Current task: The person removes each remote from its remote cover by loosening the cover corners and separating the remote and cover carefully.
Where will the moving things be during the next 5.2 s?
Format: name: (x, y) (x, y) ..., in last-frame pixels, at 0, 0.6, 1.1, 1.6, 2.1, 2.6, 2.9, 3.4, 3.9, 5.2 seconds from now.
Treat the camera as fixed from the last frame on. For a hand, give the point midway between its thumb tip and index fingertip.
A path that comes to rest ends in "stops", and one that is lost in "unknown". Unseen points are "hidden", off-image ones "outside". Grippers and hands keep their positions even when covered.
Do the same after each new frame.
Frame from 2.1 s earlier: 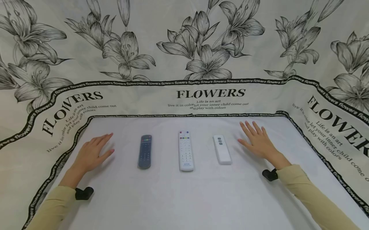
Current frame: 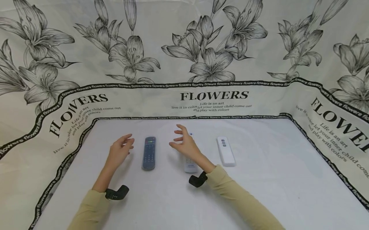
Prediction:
black remote control: (149, 153) (149, 153) (149, 153) (149, 153) (149, 154) (150, 153) (152, 153) (150, 151) (150, 147) (152, 140)
translucent silicone remote cover: (149, 153) (149, 153) (149, 153) (149, 153) (149, 154) (150, 153) (152, 153) (150, 151) (150, 147) (152, 138)
left hand: (139, 136) (145, 137) (147, 140) (150, 143) (151, 145) (152, 144) (153, 145) (152, 143) (152, 144) (153, 139)
right hand: (179, 133) (167, 138) (163, 142) (161, 145) (160, 146) (161, 146) (161, 146) (162, 144) (162, 143) (161, 141)

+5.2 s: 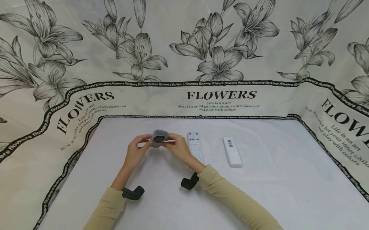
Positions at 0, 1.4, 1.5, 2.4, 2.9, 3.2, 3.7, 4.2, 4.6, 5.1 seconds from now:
black remote control: (159, 139) (154, 146) (155, 147) (155, 151) stops
translucent silicone remote cover: (159, 137) (154, 149) (154, 149) stops
left hand: (159, 138) (156, 141) (156, 142) (156, 145) (157, 147) (156, 146) (158, 136) (159, 136) (159, 134) (158, 132)
right hand: (167, 140) (165, 140) (165, 141) (166, 146) (166, 147) (167, 145) (168, 135) (167, 136) (166, 133) (166, 133)

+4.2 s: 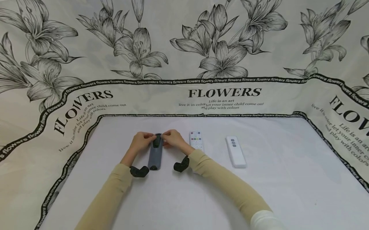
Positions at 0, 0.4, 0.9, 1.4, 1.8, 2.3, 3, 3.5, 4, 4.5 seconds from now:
left hand: (160, 136) (159, 133) (159, 132) (158, 132) (159, 133) (156, 134) (154, 129) stops

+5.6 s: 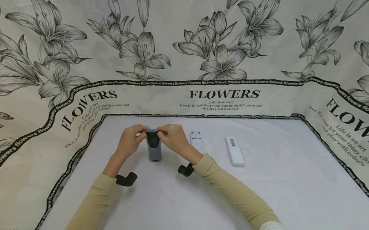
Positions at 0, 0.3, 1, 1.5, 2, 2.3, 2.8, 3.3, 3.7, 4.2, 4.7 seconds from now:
left hand: (154, 130) (155, 132) (153, 134) (155, 137) (155, 139) (155, 139) (154, 141) stops
right hand: (164, 130) (165, 131) (166, 132) (168, 132) (166, 138) (166, 139) (165, 140) stops

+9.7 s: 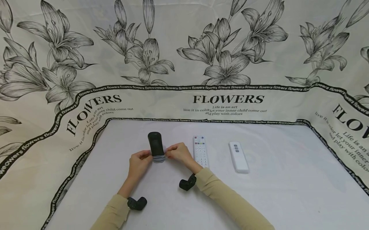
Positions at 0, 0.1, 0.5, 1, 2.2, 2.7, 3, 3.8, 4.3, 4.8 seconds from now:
black remote control: (157, 146) (157, 146) (157, 146) (157, 148) (157, 147) (157, 148) (157, 148) (158, 147) (162, 152) (159, 162)
translucent silicone remote cover: (159, 158) (159, 158) (159, 159) (159, 159) (159, 160) (158, 160) (158, 160) (159, 159) (160, 146) (159, 145)
left hand: (158, 154) (158, 154) (158, 155) (158, 156) (158, 156) (158, 156) (158, 155) (158, 152) (159, 149) (158, 146)

